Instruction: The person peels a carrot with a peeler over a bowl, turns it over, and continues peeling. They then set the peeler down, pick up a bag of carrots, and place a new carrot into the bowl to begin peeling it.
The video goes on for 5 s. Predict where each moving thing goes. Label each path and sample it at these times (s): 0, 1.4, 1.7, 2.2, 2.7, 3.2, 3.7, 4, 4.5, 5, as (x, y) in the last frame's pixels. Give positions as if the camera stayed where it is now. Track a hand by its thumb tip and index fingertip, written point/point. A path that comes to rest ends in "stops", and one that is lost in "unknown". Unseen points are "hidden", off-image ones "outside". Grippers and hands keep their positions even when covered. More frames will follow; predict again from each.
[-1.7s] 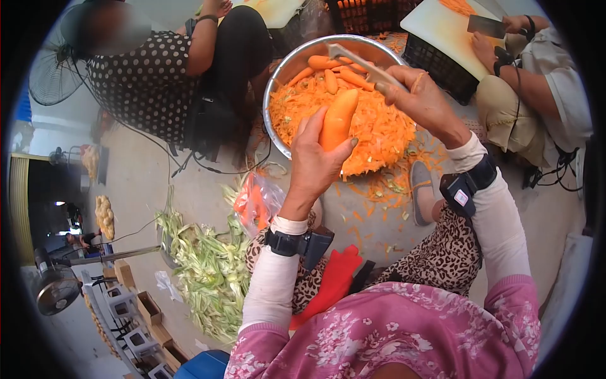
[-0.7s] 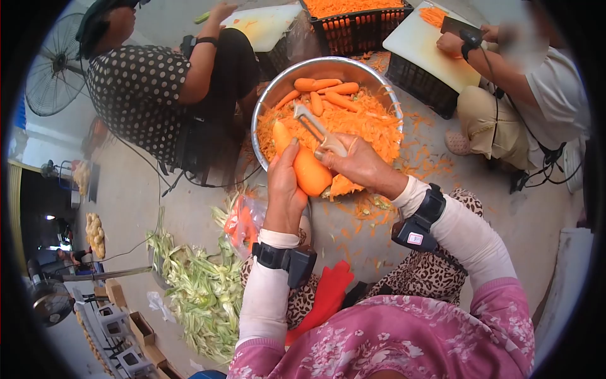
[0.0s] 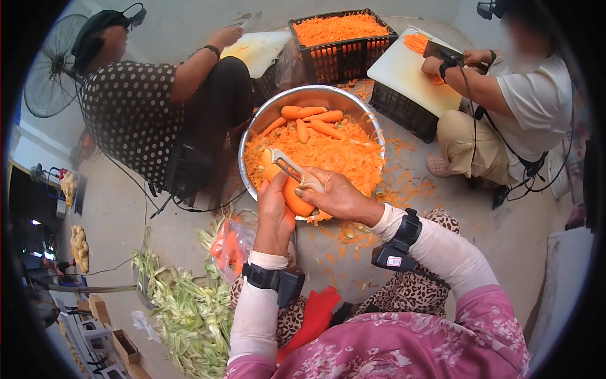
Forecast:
thick peeled carrot: (289, 188) (287, 185) (292, 187) (292, 175) (298, 182) (306, 179) (298, 176) (301, 180) (308, 179) (307, 178)
beige vegetable peeler: (296, 172) (296, 167) (299, 170) (354, 107) (388, 135) (356, 122) (356, 131) (357, 152) (354, 135) (359, 131)
left hand: (283, 169)/(288, 166) (282, 169)/(287, 161) (289, 172)/(294, 166) (284, 160)/(289, 154) (288, 171)/(292, 165) (302, 175)/(302, 170) (294, 172)/(293, 172) (296, 177)/(295, 175) (304, 173)/(300, 174) (305, 173)/(300, 173)
right hand: (301, 194)/(294, 172) (298, 192)/(292, 172) (300, 194)/(295, 171) (352, 145)/(349, 138) (384, 152)/(383, 150) (369, 126)/(363, 119) (367, 127)/(367, 126) (372, 157)/(372, 155) (365, 140)/(362, 136) (372, 130)/(370, 129)

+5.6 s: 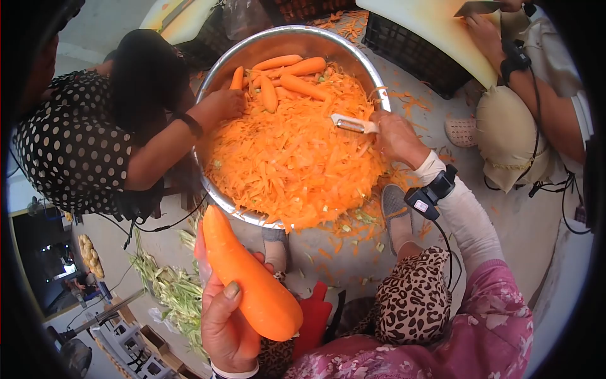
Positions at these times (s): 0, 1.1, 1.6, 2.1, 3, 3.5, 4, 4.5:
thick peeled carrot: (249, 277) (256, 270) (270, 260) (264, 241) (337, 103) (326, 71) stops
beige vegetable peeler: (358, 124) (363, 119) (366, 132) (302, 225) (361, 95) (353, 70) (381, 128) (417, 178)
left hand: (232, 286)/(234, 244) (244, 277)/(246, 241) (264, 263)/(268, 233) (259, 243)/(247, 212) (265, 292)/(265, 248) (246, 290)/(256, 248) (269, 301)/(276, 259) (299, 305)/(307, 265)
right hand: (378, 136)/(379, 132) (379, 135)/(376, 129) (382, 141)/(373, 129) (316, 274)/(267, 214) (345, 99)/(330, 88) (339, 70)/(331, 63) (368, 151)/(355, 142) (414, 193)/(410, 191)

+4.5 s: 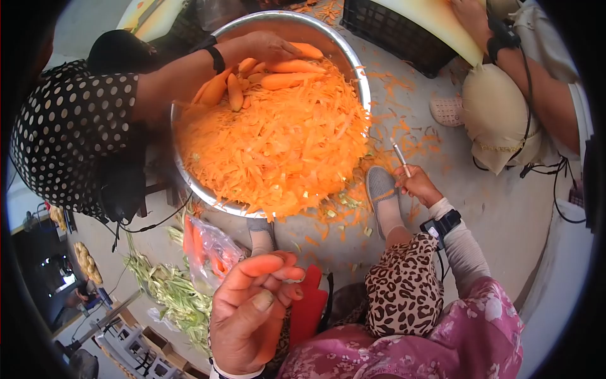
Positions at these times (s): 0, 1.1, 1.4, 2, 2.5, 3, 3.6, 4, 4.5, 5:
beige vegetable peeler: (401, 159) (351, 138) (338, 138) (312, 135) (308, 111) (335, 150) (290, 170) (299, 172) (289, 205) (282, 200)
left hand: (264, 301)/(272, 257) (254, 319)/(266, 280) (244, 325)/(253, 288) (246, 326)/(259, 291) (258, 309)/(268, 279) (262, 318)/(277, 281) (244, 315)/(256, 277) (211, 324)/(226, 282) (210, 326)/(224, 299) (202, 331)/(215, 309)
right hand: (399, 175)/(395, 173) (355, 158)/(360, 161) (349, 159)/(356, 162) (345, 148)/(347, 142) (323, 140)/(328, 137) (349, 160)/(352, 158) (314, 169)/(314, 168) (320, 177)/(321, 173) (313, 194)/(309, 192) (303, 199)/(303, 198)

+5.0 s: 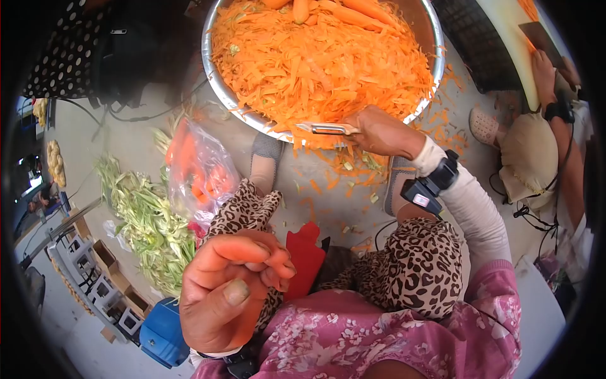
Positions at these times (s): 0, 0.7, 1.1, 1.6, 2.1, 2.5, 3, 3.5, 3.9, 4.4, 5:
beige vegetable peeler: (330, 128) (280, 130) (326, 132) (321, 93) (252, 124) (275, 118) (333, 124) (416, 69) (375, 84) (389, 112) (392, 105)
left hand: (236, 293)/(255, 251) (223, 296)/(249, 253) (243, 302)/(268, 256) (258, 303)/(285, 256) (211, 304)/(238, 263) (225, 302)/(237, 267) (279, 292)/(285, 256) (307, 295)/(310, 259) (305, 295)/(309, 256) (294, 320)/(307, 279) (241, 351)/(275, 311)
right hand: (356, 137)/(356, 135) (308, 135)/(309, 131) (344, 145)/(339, 140) (326, 123)/(328, 126) (275, 137)/(269, 131) (295, 132)/(300, 128) (365, 132)/(364, 127) (431, 86)/(428, 78) (398, 106)/(395, 99) (409, 126)/(406, 120) (417, 115)/(408, 107)

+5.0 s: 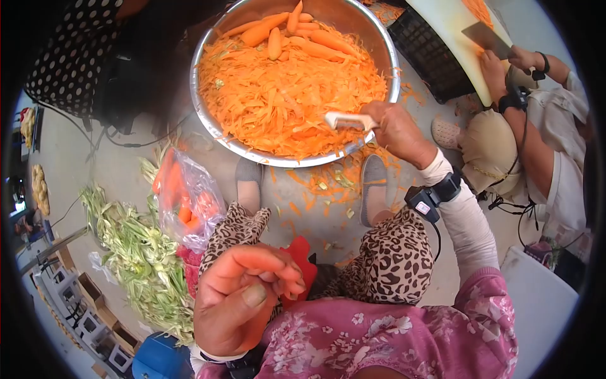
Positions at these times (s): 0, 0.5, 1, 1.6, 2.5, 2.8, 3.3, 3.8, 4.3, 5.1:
beige vegetable peeler: (352, 121) (395, 100) (413, 127) (324, 172) (255, 143) (274, 142) (263, 137) (257, 154) (252, 161) (249, 171)
left hand: (248, 298)/(274, 263) (279, 298)/(301, 265) (292, 267)/(310, 239) (343, 271)/(349, 252) (182, 236)/(187, 224) (208, 225)/(191, 221) (215, 223)/(209, 218) (208, 220)/(203, 216) (219, 219)/(217, 217) (214, 221)/(215, 214)
right hand: (374, 126)/(365, 121) (377, 114)/(368, 112) (375, 195)/(348, 168) (295, 220)/(296, 200) (239, 186)/(249, 171) (256, 187)/(264, 169) (255, 183)/(259, 167) (254, 190)/(255, 178) (253, 193)/(254, 180) (254, 193)/(251, 181)

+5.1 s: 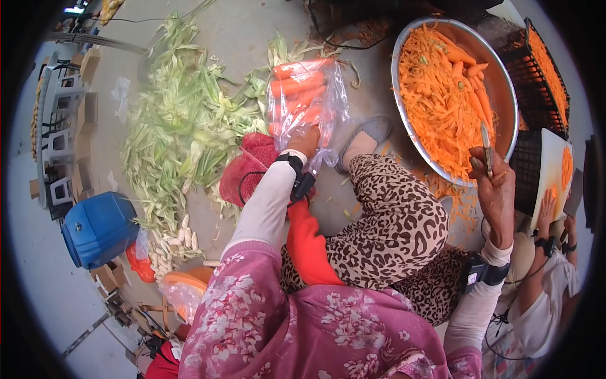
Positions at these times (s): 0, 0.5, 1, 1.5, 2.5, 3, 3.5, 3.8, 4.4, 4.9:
beige vegetable peeler: (487, 150) (479, 151) (474, 159) (467, 157) (516, 143) (567, 207) (578, 253) (579, 245) (575, 221) (573, 219)
clear plastic bag of carrots: (306, 101) (305, 102) (305, 100) (306, 102) (357, 114) stops
large unpeeled cracked carrot: hidden hidden hidden hidden (387, 100) (538, 196) (557, 232) (551, 215) (549, 202) (548, 209)
left hand: (310, 141)/(313, 136) (310, 136)/(312, 129) (293, 107)/(288, 102) (313, 112)/(310, 110) (354, 86)/(351, 75) (516, 211)/(522, 176) (532, 250)/(540, 222) (522, 219)/(534, 197) (525, 208)/(541, 184) (534, 228)/(537, 206)
right hand: (477, 162)/(474, 153) (474, 164)/(472, 153) (476, 174)/(473, 157) (475, 173)/(468, 154) (493, 155)/(489, 147) (568, 207)/(554, 182) (576, 256)/(581, 215) (574, 245)/(576, 210) (573, 214)/(569, 191) (573, 213)/(565, 193)

